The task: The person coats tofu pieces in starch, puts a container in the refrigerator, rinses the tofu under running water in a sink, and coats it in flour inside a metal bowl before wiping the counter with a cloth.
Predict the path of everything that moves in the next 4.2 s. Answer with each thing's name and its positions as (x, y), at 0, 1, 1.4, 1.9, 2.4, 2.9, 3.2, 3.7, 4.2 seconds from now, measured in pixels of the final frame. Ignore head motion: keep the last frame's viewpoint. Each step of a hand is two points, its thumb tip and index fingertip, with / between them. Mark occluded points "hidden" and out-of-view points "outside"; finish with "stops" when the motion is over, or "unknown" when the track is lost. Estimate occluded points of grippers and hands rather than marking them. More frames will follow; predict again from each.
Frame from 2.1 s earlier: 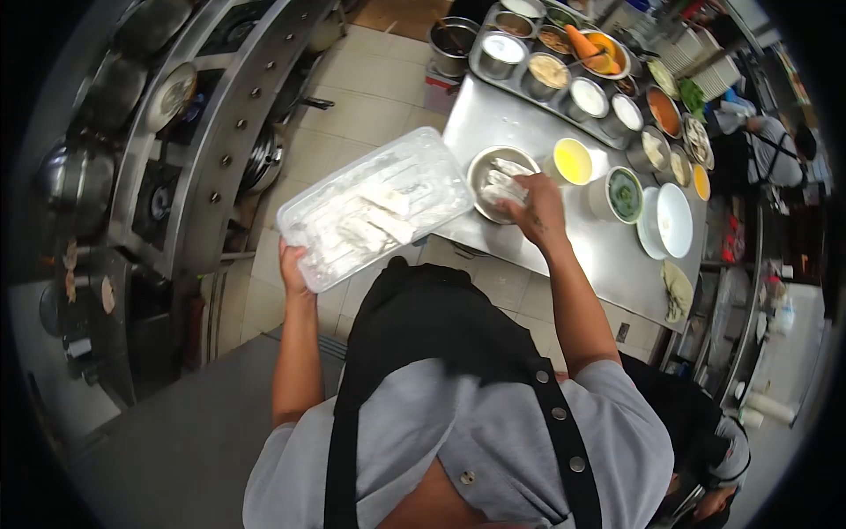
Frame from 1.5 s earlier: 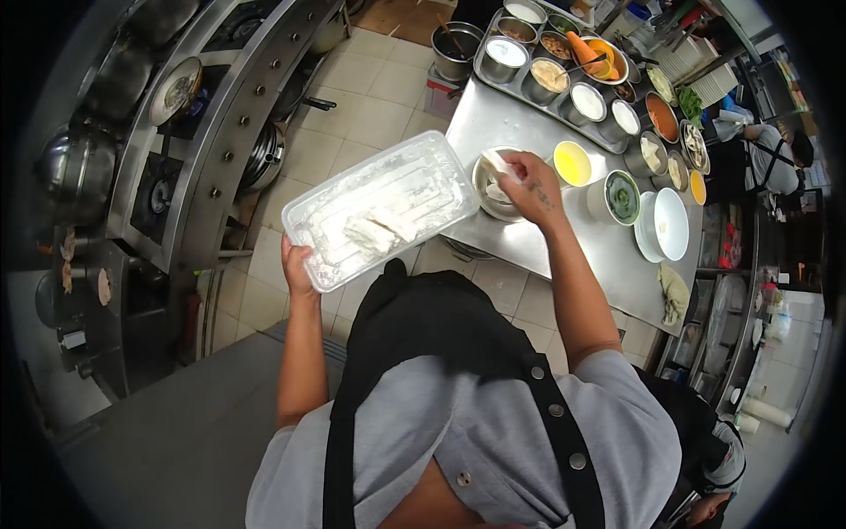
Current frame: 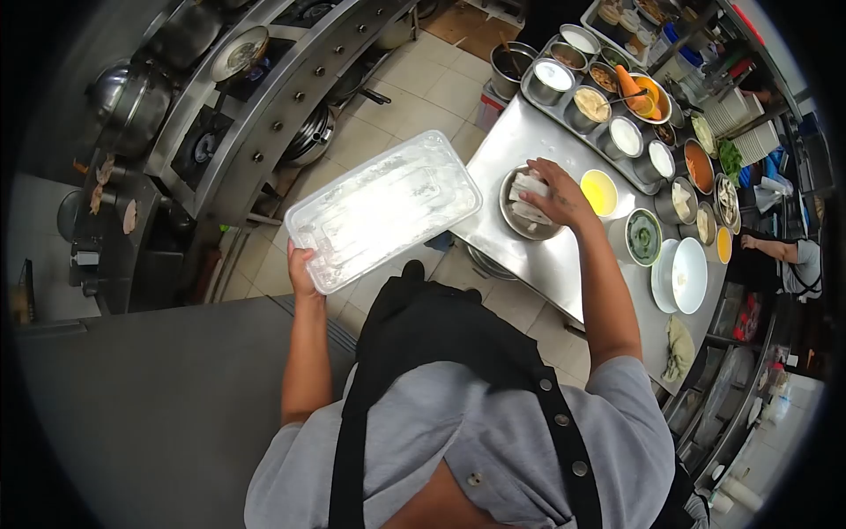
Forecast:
clear plastic container of starch: (383, 212) (283, 172) (183, 167) (119, 152) (115, 178) (124, 300) (122, 388) (121, 414) (94, 418)
gray refrigerator door: (152, 403) (152, 403) (120, 411) (198, 462) (295, 528) stops
labeled clear food container: hidden hidden hidden hidden (109, 478) (109, 478) (109, 478) (120, 477) (71, 441)
left hand: (309, 252)/(311, 218) (219, 197)/(240, 190) (229, 292)/(226, 296) (229, 285)/(229, 295) (165, 185)/(174, 193) (136, 297)/(147, 315) (126, 383)/(146, 406) (123, 412)/(145, 432) (86, 426)/(110, 446)
right hand: (526, 194)/(533, 164) (341, 160)/(334, 159) (218, 132)/(220, 141) (143, 93)/(145, 111) (126, 115)/(129, 136) (113, 231)/(112, 245) (68, 365)/(50, 367) (86, 436)/(69, 414) unknown

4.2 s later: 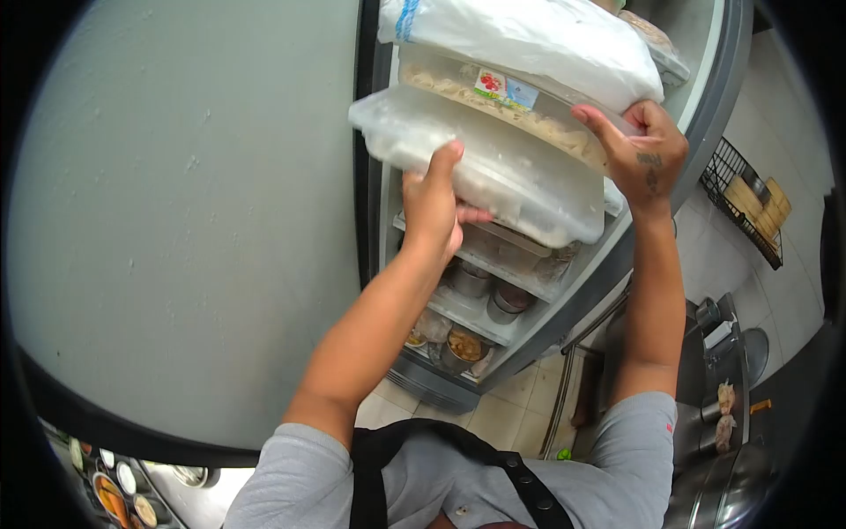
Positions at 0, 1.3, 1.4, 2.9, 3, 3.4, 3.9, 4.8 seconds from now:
small round metal bowl: (192, 473) (192, 473) (192, 473) (185, 460) (188, 462) (219, 503) outside (647, 430)
gray refrigerator door: (198, 231) (247, 312) (240, 313) (250, 323) (250, 323) hidden hidden hidden
left hand: (455, 147)/(457, 151) (213, 487)/(197, 462) (216, 487)/(199, 460) (200, 479)/(200, 480) (201, 480)/(200, 479) (237, 521)/(233, 521) outside (651, 417)/(649, 411)
right hand: (576, 119)/(627, 138) (367, 424)/(373, 416) (363, 440)/(369, 432) (347, 397)/(357, 399) (254, 408)/(262, 408) (224, 480)/(220, 484) outside outside

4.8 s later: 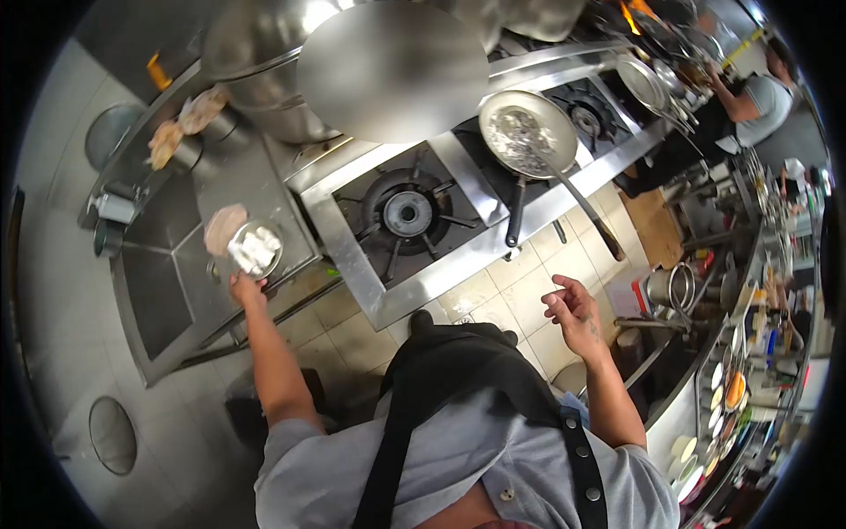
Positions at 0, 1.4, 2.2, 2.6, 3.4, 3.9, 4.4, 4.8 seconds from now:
red-handled stove lighter: hidden hidden hidden hidden (649, 42) (633, 38) stops
left hand: (242, 267)/(236, 269) (725, 249)/(722, 240) (707, 214)/(702, 213) (671, 181)/(664, 183) (632, 159)/(633, 157) (631, 158)/(634, 155) (630, 162)/(634, 159) (631, 164)/(636, 162)
right hand: (551, 298)/(555, 281) (792, 351)/(789, 350) (802, 354)/(800, 359) (811, 295)/(810, 299) (642, 48)/(638, 52) (626, 38)/(623, 40) stops

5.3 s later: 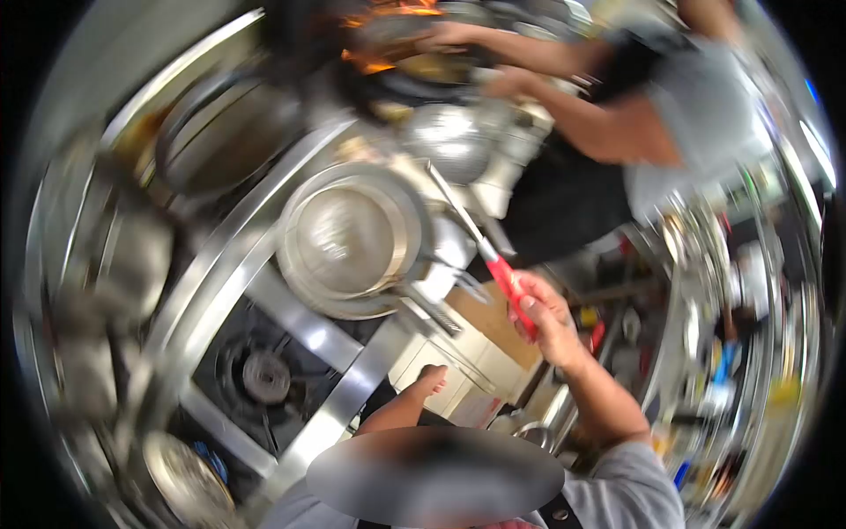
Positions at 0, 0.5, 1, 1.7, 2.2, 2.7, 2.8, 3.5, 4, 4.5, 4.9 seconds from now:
left hand: (446, 368)/(444, 377) (464, 418)/(459, 413) (470, 521)/(464, 514) unknown

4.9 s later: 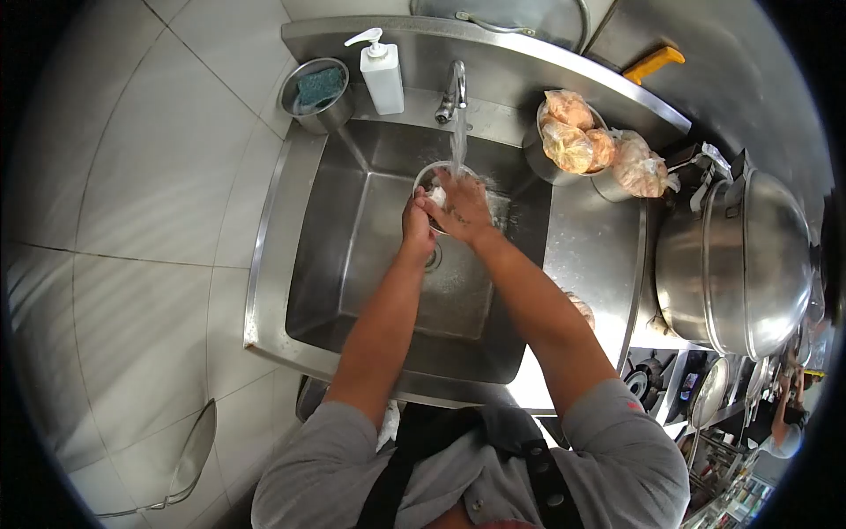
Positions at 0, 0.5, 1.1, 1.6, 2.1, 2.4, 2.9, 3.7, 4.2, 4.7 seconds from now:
small round metal bowl: (447, 197) (451, 202) (457, 204) (486, 213) (501, 212) (444, 248) (382, 284) (499, 297) (503, 311) (475, 321)
left hand: (417, 190)/(428, 187) (437, 174)/(440, 170) (438, 184)/(442, 183) (472, 207)/(467, 197) (501, 209)/(491, 175) (415, 243)/(418, 230) (347, 285)/(362, 272) (477, 300)/(464, 277) (518, 321)/(529, 285) (471, 331)/(494, 306)
right hand: (424, 203)/(441, 176) (437, 191)/(450, 177) (454, 212)/(469, 187) (488, 206)/(500, 199) (512, 197)/(499, 189) (444, 245)/(456, 222) (454, 137)/(455, 140) (522, 284)/(508, 285) (515, 348)/(538, 305) (482, 347)/(484, 312)

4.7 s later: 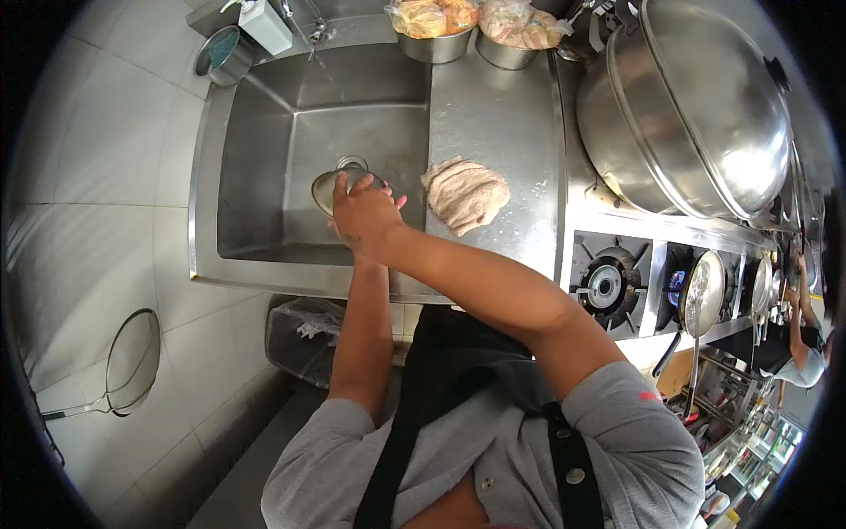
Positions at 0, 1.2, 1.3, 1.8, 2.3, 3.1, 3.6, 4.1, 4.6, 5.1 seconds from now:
small round metal bowl: (346, 193) (670, 389) (676, 393) (667, 490) outside outside stops
left hand: (341, 202)/(365, 176) (686, 392)/(689, 364) (696, 393)/(694, 370) (695, 484)/(687, 480) outside outside outside outside stops
right hand: (348, 213)/(344, 178) (708, 441)/(681, 429) (695, 451)/(675, 435) (595, 522)/(590, 516) (558, 515)/(553, 516) outside outside outside outside outside

